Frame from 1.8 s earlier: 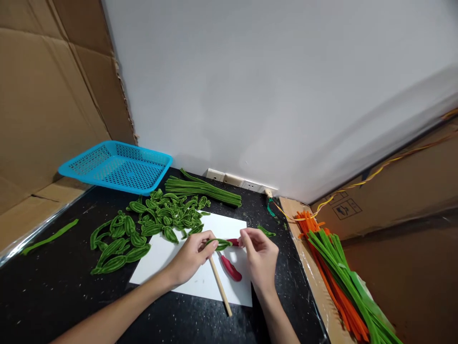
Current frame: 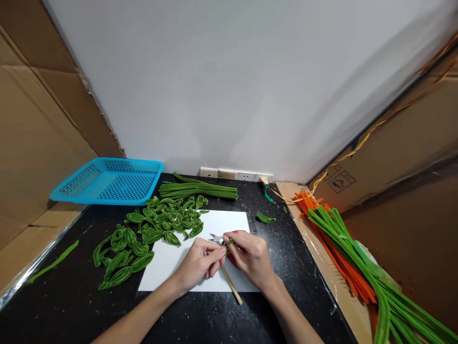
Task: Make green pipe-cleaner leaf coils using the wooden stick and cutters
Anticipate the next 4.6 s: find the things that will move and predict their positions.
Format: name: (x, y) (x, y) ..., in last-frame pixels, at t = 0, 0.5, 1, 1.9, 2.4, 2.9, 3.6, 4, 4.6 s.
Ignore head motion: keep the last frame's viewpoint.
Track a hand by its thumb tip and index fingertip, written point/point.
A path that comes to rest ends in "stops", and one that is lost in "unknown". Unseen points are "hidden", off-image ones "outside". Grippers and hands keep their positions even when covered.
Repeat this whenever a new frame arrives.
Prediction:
green pipe-cleaner leaf coil: (229, 245) (226, 243) (224, 241) (223, 235) (223, 241) (222, 239) (222, 243) (222, 244) (224, 235)
left hand: (229, 246)/(221, 270) (228, 244)/(222, 265) (228, 246)/(223, 264) (219, 235)/(221, 230) (228, 245)/(218, 255) (227, 244)/(225, 256) (228, 251)/(231, 268) (229, 253)/(228, 267) (225, 241)/(222, 250)
right hand: (226, 241)/(220, 242) (227, 237)/(223, 240) (224, 239)/(218, 239) (231, 235)/(224, 231) (233, 236)/(222, 233) (229, 236)/(223, 231) (228, 236)/(221, 235) (228, 239)/(222, 243) (230, 233)/(225, 231)

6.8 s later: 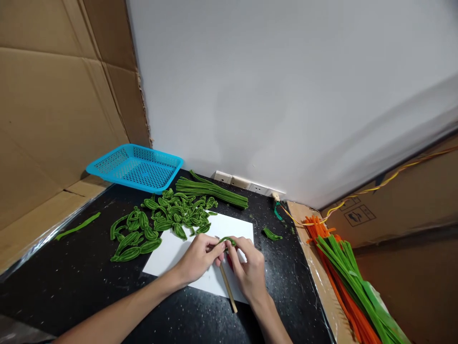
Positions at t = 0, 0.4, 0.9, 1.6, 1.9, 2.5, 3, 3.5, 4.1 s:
green pipe-cleaner leaf coil: (228, 241) (223, 242) (230, 244) (203, 217) (191, 209) (148, 193) (158, 206) hidden hidden
left hand: (230, 244)/(222, 264) (228, 243)/(219, 263) (231, 245)/(232, 248) (204, 221)/(210, 211) (194, 211)/(203, 205) (156, 195)/(160, 191) (175, 197)/(160, 215) (166, 195)/(160, 203) (127, 206)/(118, 215)
right hand: (230, 245)/(225, 246) (231, 247)/(224, 237) (233, 244)/(228, 239) (243, 242)/(237, 245) (241, 241)/(235, 249) (237, 247)/(233, 249) (264, 240)/(276, 224) (255, 239)/(252, 230) (257, 235)/(253, 239)

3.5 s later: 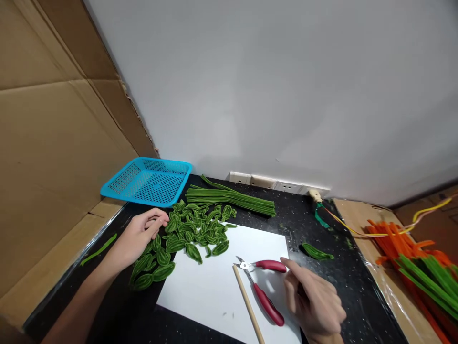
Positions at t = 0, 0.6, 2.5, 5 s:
left hand: (167, 217)/(165, 225) (123, 238)/(121, 245) (71, 232)/(66, 237) outside

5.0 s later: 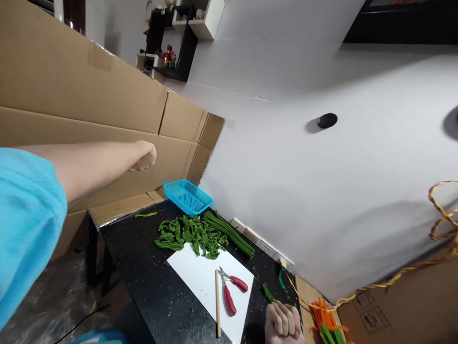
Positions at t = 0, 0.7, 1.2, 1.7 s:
right hand: (289, 309)/(295, 334) (273, 284)/(275, 300) (241, 285)/(246, 297) (240, 289)/(245, 297)

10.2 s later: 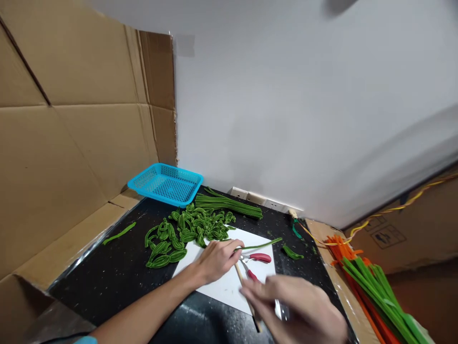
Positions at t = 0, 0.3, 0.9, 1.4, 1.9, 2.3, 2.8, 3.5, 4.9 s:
long green pipe cleaner: (245, 248) (245, 245) (260, 242) (251, 254) (242, 264) (242, 262) (247, 263) (247, 257) (246, 258)
left hand: (239, 251)/(244, 250) (237, 248)/(241, 248) (238, 241)/(236, 238) (242, 239)/(242, 237) (231, 226)/(237, 236) (232, 225)/(238, 229) (230, 223)/(227, 213) (231, 225)/(228, 222) (228, 223)/(225, 222)
right hand: (248, 287)/(248, 292) (248, 247)/(241, 238) (264, 244)/(266, 245) (248, 252)/(248, 258) (237, 260)/(241, 272) (239, 261)/(243, 276) (242, 259)/(243, 269) (242, 255)/(247, 271) (240, 256)/(241, 261)

